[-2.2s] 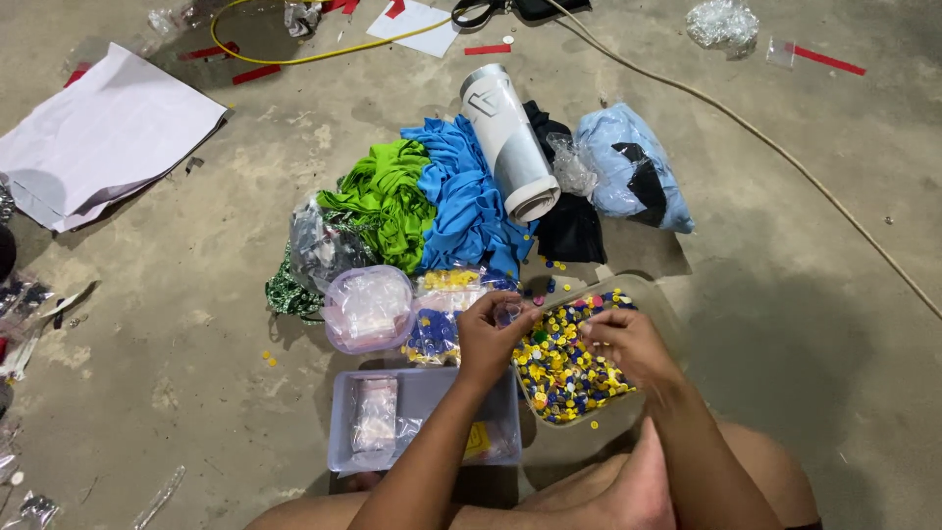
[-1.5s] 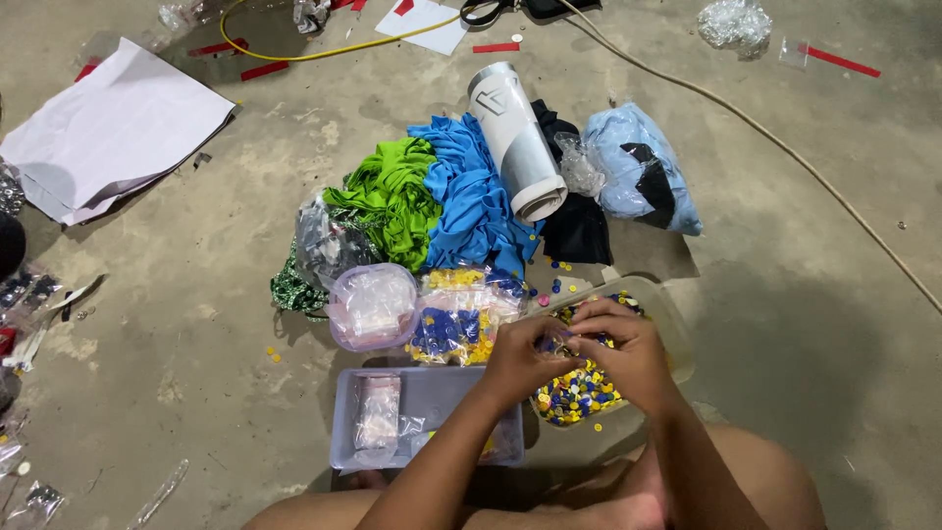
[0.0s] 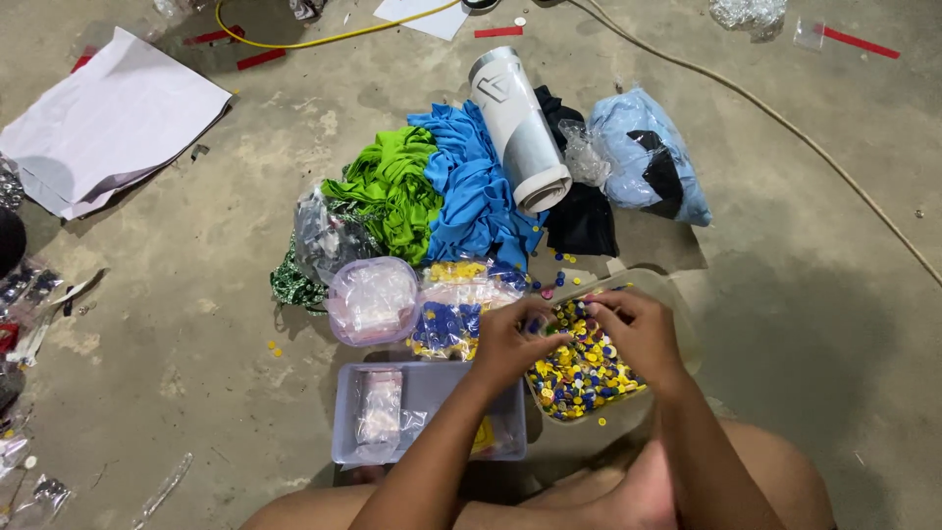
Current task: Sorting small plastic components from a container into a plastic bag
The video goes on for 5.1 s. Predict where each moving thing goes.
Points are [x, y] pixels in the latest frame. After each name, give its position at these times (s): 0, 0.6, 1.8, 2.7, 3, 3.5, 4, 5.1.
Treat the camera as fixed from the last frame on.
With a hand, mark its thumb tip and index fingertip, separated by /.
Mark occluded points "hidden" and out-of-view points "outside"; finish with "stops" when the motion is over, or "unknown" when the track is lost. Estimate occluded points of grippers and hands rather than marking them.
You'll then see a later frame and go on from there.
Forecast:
small clear zip bag of blue buttons: [536, 324] [517, 314] stops
left hand: [566, 334]/[552, 312] [548, 316]/[531, 296] [552, 316]/[535, 300] [544, 311]/[530, 297] [545, 312]/[530, 298] [547, 314]/[532, 299] [548, 313]/[533, 299] [554, 318]/[535, 296]
right hand: [592, 309]/[590, 300] [598, 341]/[569, 316] [581, 348]/[568, 318] [574, 341]/[562, 309] [592, 325]/[582, 311] [562, 335]/[564, 321] [565, 335]/[563, 328] [609, 326]/[601, 321]

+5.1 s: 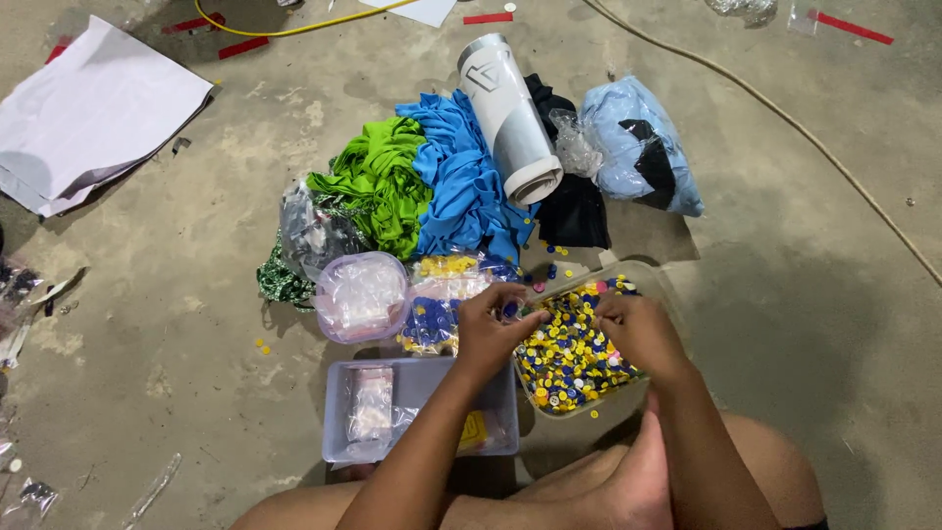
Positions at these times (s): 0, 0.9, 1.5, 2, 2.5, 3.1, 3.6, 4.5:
small clear zip bag of blue buttons: [511, 311] [515, 312] [515, 314] [517, 313] [540, 324] [543, 339] [548, 346] [547, 332]
left hand: [545, 312]/[526, 290] [547, 315]/[530, 291] [549, 314]/[532, 294] [551, 318]/[532, 296] [569, 337]/[554, 310] [561, 317]/[552, 304] [551, 312]/[551, 315] [533, 325]/[535, 327]
right hand: [601, 318]/[593, 314] [582, 317]/[580, 312] [568, 323]/[575, 312] [573, 325]/[572, 319] [575, 314]/[566, 303] [572, 309]/[561, 313] [553, 312]/[557, 303] [557, 305]/[566, 305]

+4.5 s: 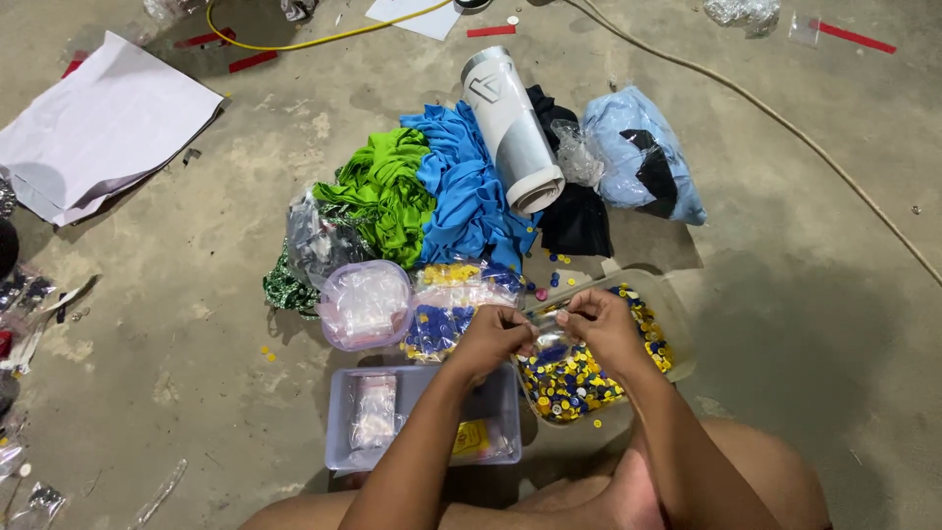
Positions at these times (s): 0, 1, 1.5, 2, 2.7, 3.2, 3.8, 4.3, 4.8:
small clear zip bag of blue buttons: [549, 340] [535, 329] [472, 318] [433, 322] stops
small clear zip bag: hidden hidden hidden hidden hidden [429, 396] [538, 316] [552, 326] [557, 335]
left hand: [535, 333]/[537, 335] [525, 325]/[525, 329] [443, 277]/[445, 286] [419, 302]/[415, 294] [409, 296]/[411, 314] [424, 295]/[429, 295] [533, 305]/[523, 292] [556, 307]/[540, 302] [564, 315]/[548, 305]
right hand: [559, 313]/[568, 313] [549, 323]/[546, 326] [489, 319]/[489, 305] [441, 298]/[445, 285] [419, 409]/[417, 403] [430, 384]/[429, 375] [552, 323]/[552, 307] [559, 316]/[554, 293] [564, 317]/[561, 295]

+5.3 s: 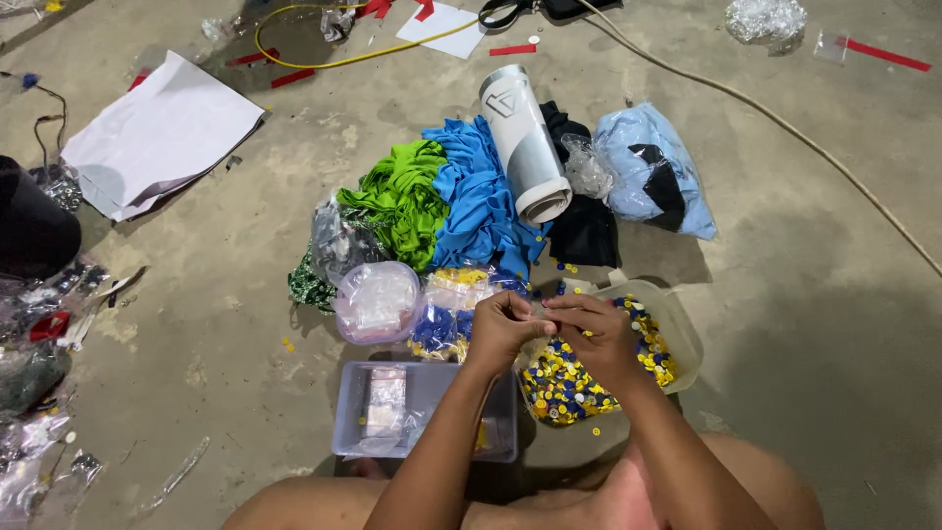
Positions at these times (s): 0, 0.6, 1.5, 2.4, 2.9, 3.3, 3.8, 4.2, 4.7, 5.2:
small clear zip bag: [539, 327] [541, 332] [542, 325] [540, 330] [542, 328] [554, 331] [559, 330] [559, 330] [554, 328] [518, 305]
left hand: [557, 328]/[531, 315] [551, 337]/[535, 320] [562, 348]/[544, 323] [549, 335]/[540, 330] [548, 340]/[557, 305] [559, 347]/[562, 302] [566, 350]/[565, 303] [563, 352]/[562, 310] [562, 346]/[557, 309] [538, 301]/[529, 291]
right hand: [550, 317]/[543, 309] [549, 322]/[551, 325] [556, 315]/[551, 321] [559, 322]/[552, 327] [553, 331]/[536, 333] [550, 327]/[564, 304] [550, 328]/[571, 307] [551, 330]/[567, 311] [548, 330]/[565, 308] [614, 330]/[620, 315]

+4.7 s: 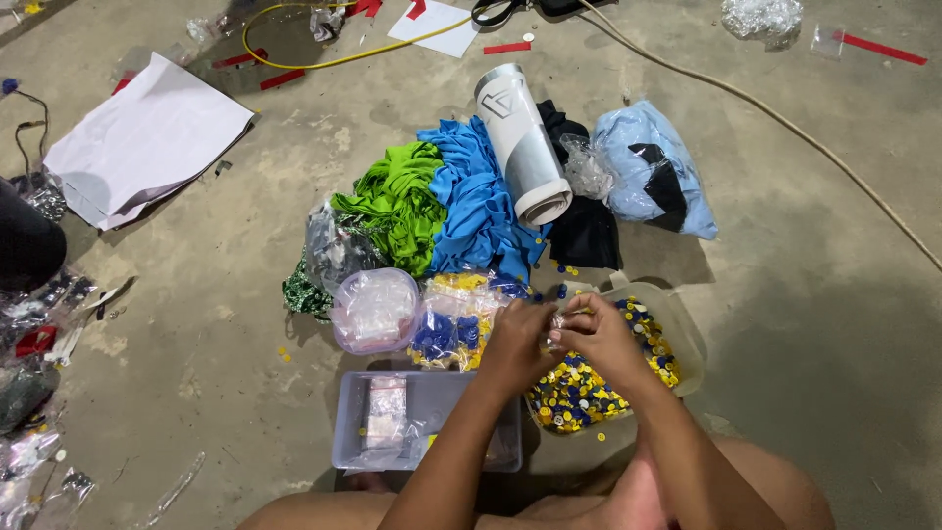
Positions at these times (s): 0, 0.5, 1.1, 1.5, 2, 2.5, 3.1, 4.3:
small clear zip bag: [555, 331] [518, 309] [523, 311] [525, 313] stops
left hand: [564, 349]/[557, 312] [538, 305]/[529, 295] [543, 306]/[534, 295] [547, 309]/[539, 299] [550, 313]/[539, 300] [553, 315]/[542, 303] [551, 311]/[539, 303] [555, 322]/[543, 307]
right hand: [549, 333]/[565, 310] [615, 331]/[620, 315] [584, 367]/[551, 363] [589, 347]/[565, 319] [578, 342]/[567, 335] [566, 356]/[564, 347] [592, 323]/[596, 315] [583, 343]/[582, 344]

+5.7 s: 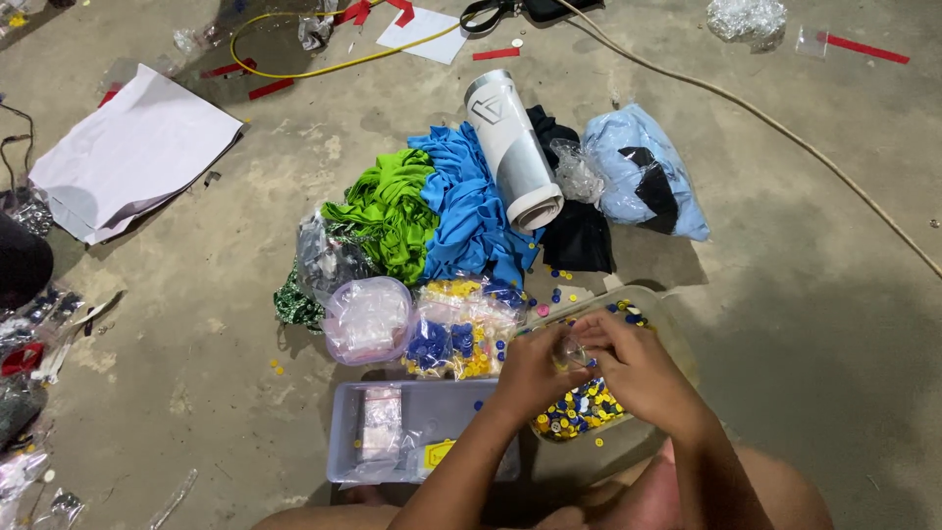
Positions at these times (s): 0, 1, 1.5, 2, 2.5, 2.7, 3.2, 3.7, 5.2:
small clear zip bag: [571, 350] [519, 314] [518, 313] [512, 310] [512, 309] [513, 310] [517, 312] [529, 322] [541, 330]
left hand: [592, 373]/[578, 337] [543, 308]/[524, 298] [547, 310]/[526, 297] [538, 310]/[520, 296] [535, 307]/[517, 294] [538, 308]/[519, 295] [543, 312]/[524, 297] [566, 339]/[544, 317] [575, 338]/[550, 313]
right hand: [597, 351]/[570, 329] [576, 344]/[577, 334] [582, 328]/[573, 318] [582, 323]/[576, 317] [547, 350]/[555, 348] [540, 355]/[546, 349] [556, 338]/[554, 331] [575, 324]/[572, 312] [629, 319]/[610, 304]

